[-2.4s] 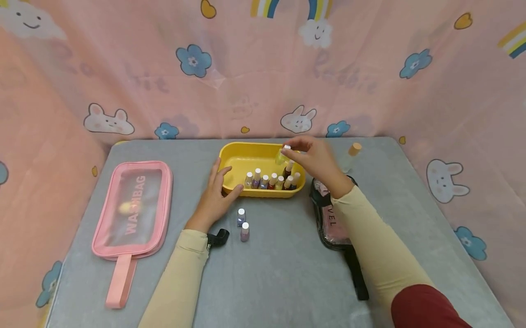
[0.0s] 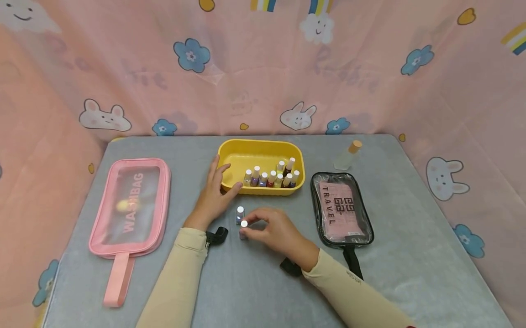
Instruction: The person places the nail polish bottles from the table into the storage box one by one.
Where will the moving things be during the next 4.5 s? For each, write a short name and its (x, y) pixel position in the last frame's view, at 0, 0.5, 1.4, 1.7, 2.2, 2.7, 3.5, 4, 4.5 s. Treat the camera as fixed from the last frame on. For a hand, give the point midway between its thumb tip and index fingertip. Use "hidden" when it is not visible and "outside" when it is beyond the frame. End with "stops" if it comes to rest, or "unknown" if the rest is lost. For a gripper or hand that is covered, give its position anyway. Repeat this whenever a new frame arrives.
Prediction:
mauve nail polish bottle: (243, 230) (269, 174) (273, 165) (273, 165) (273, 165) (273, 165) hidden hidden hidden
blue nail polish bottle: (240, 216) (240, 216) (240, 216) (240, 216) (240, 216) (240, 216) (261, 160) (264, 163) (265, 167)
right hand: (250, 228) (277, 173) (278, 163) (280, 164) (272, 166) (245, 210) (267, 158) (270, 157) (272, 165)

